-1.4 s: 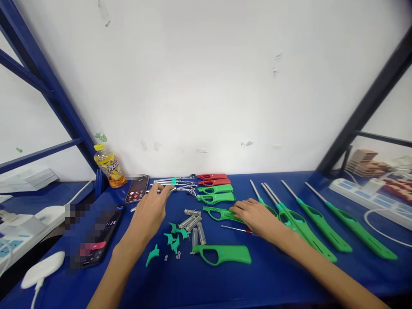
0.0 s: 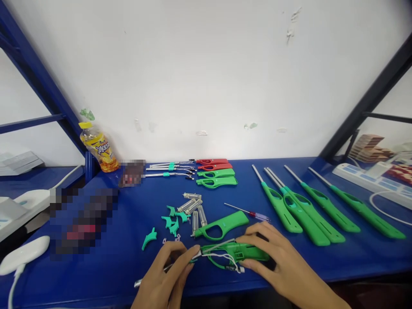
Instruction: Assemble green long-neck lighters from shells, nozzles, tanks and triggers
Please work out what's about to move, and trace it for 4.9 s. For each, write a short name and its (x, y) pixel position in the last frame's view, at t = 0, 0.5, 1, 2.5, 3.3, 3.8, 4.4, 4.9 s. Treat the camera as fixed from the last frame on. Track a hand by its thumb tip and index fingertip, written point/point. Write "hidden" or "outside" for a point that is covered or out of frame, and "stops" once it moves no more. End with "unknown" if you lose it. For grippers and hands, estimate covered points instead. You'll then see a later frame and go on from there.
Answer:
metal nozzle tube with teal collar and wires: (178, 264) (187, 259) (186, 258) (187, 257) (187, 260) (187, 261) (186, 261) (189, 257)
left hand: (186, 265)/(200, 245) (188, 268)/(206, 251) (180, 268)/(203, 253) (182, 259)/(206, 250) (187, 263)/(206, 250) (189, 260)/(207, 251) (189, 256)/(208, 259) (192, 255)/(213, 254)

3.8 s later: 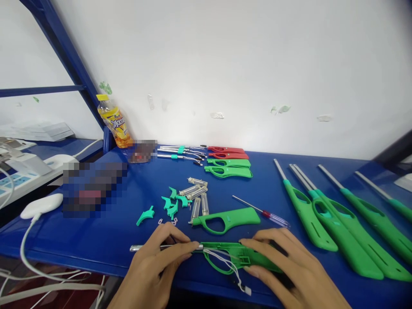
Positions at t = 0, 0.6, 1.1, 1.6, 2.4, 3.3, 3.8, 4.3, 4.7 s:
metal nozzle tube with teal collar and wires: (179, 247) (179, 247) (181, 244) (180, 247) (180, 246) (181, 244) (180, 243) (179, 240) (180, 238)
left hand: (181, 247)/(203, 243) (181, 243)/(203, 251) (184, 244)/(209, 248) (187, 241)/(203, 253) (185, 243)/(201, 252) (184, 244)/(202, 251) (191, 250)/(206, 240) (214, 242)/(225, 250) (200, 250)/(220, 253)
right hand: (251, 262)/(241, 242) (250, 261)/(241, 243) (251, 264)/(241, 244) (253, 262)/(243, 244) (249, 291)/(252, 258) unknown

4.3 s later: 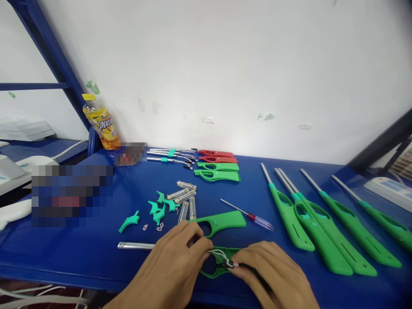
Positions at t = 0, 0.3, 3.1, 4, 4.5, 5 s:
metal nozzle tube with teal collar and wires: (164, 247) (165, 245) (181, 246) (165, 246) (163, 247) (165, 243)
teal plastic trigger: (158, 216) (158, 216) (193, 233) (214, 260) (215, 259) (216, 258)
left hand: (199, 247)/(211, 255) (185, 257)/(205, 258) (172, 232)/(194, 215) (191, 251)/(208, 254) (189, 251)/(210, 256) (187, 246)/(214, 247)

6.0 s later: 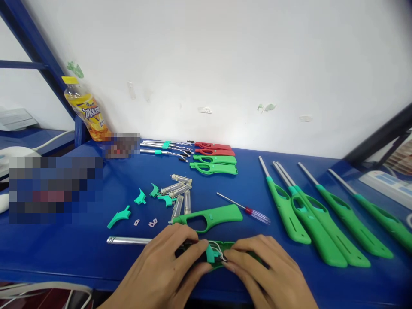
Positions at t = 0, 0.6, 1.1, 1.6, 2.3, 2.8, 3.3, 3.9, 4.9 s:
green lighter shell half (base): (225, 252) (224, 251) (225, 251) (211, 271) stops
green lighter shell half (cover): (210, 217) (210, 217) (210, 217) (210, 217) (207, 221) (218, 202) (226, 186) stops
metal nozzle tube with teal collar and wires: (155, 242) (155, 242) (155, 242) (150, 252) stops
clear fuel tank: (187, 202) (187, 202) (187, 202) (187, 202) (187, 202) (187, 202) (187, 202) (195, 207) (200, 197)
left hand: (205, 256)/(209, 249) (202, 254)/(208, 250) (200, 257)/(208, 248) (144, 222)/(169, 168) (146, 223)/(152, 222) (149, 218)/(149, 232) (155, 210)/(156, 222) (163, 208)/(171, 208) (140, 202)/(145, 206)
right hand: (232, 259)/(223, 260) (231, 256)/(222, 262) (229, 261)/(221, 259) (235, 202)/(226, 178) (212, 224)/(202, 214) (225, 203)/(224, 200) (208, 215)/(181, 211) (202, 217)/(192, 219) (194, 198)/(194, 199)

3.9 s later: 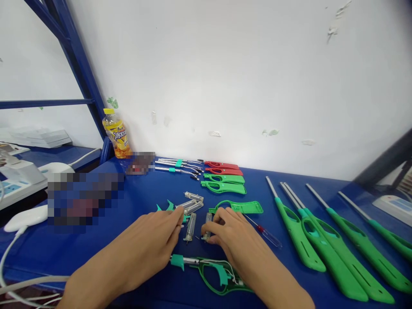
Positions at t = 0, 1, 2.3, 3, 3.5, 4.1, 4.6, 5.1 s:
green lighter shell half (base): (230, 276) (230, 276) (230, 276) (230, 276) (230, 276) (230, 276) (230, 276) (244, 279)
clear fuel tank: (208, 225) (215, 215) (216, 219) (216, 220) (214, 222) (212, 228) (253, 230) (247, 256)
small metal clip: hidden hidden (203, 214) (205, 218) (208, 223) (205, 231) (239, 228) (238, 257)
left hand: (180, 223)/(186, 224) (160, 217)/(163, 221) (206, 210)/(202, 213) (209, 211)/(205, 214) (211, 219)/(206, 224) (215, 226)/(186, 236) (213, 233)/(219, 235) (217, 274)/(226, 271)
right hand: (214, 235)/(206, 237) (210, 215)/(209, 216) (208, 219)/(209, 220) (207, 219)/(211, 224) (209, 219)/(213, 226) (206, 228)/(208, 236) (240, 231)/(238, 232) (240, 268)/(243, 271)

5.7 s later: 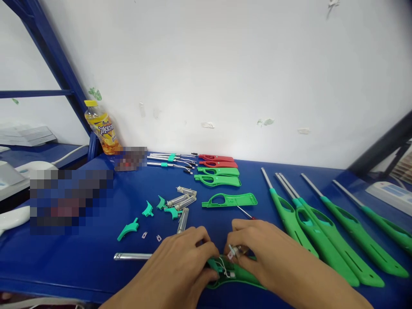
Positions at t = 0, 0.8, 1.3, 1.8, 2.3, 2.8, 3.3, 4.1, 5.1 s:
clear fuel tank: (239, 251) (236, 249) (234, 245) (235, 239) (236, 241) (239, 236) (239, 238) (237, 240) (242, 242)
small metal clip: (231, 254) (228, 253) (227, 250) (227, 244) (229, 246) (230, 238) (227, 239) (225, 242) (226, 244)
left hand: (208, 266)/(216, 270) (210, 269)/(214, 269) (209, 267)/(215, 280) (210, 269)/(215, 281) (208, 263)/(213, 268) (210, 242)/(222, 245) (214, 240)/(226, 242) (214, 241)/(224, 246) (212, 241)/(223, 249)
right hand: (235, 250)/(235, 268) (233, 248)/(236, 263) (232, 247)/(231, 259) (227, 238)/(221, 250) (228, 239)/(228, 255) (229, 249)/(224, 244) (229, 245)/(227, 251) (229, 248)/(230, 259) (233, 246)/(229, 251)

